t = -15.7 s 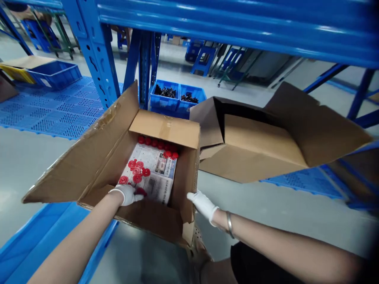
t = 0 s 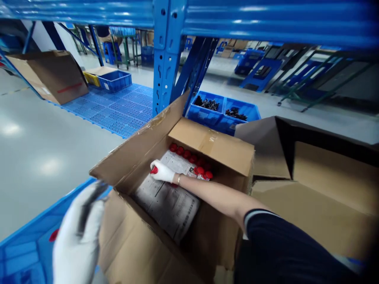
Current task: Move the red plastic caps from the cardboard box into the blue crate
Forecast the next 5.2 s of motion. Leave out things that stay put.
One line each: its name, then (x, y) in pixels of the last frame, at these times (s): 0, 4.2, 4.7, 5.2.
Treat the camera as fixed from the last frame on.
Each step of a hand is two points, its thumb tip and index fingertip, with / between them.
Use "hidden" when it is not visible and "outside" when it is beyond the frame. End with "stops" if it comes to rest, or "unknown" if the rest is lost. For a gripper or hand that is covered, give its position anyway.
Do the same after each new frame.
left hand: (102, 202)/(97, 188) (151, 221)/(149, 202) (152, 218)/(151, 198) (153, 219)/(152, 198)

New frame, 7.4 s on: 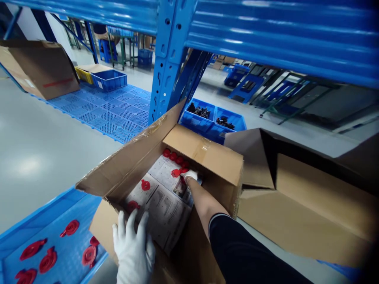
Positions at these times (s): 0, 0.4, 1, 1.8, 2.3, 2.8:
handful of red plastic caps: (176, 173) (176, 173) (165, 172) (167, 176) (159, 184) (116, 235)
red plastic cap: hidden (194, 176) (184, 177) stops
left hand: (142, 230)/(144, 213) (140, 231)/(144, 214) (141, 230)/(145, 214) (143, 232)/(144, 214) (142, 230)/(141, 210) (138, 243)/(97, 212)
right hand: (181, 170)/(189, 174) (178, 174)/(186, 176) (164, 174)/(170, 172) (164, 180)/(169, 175) (154, 177)/(159, 175) (107, 232)/(107, 217)

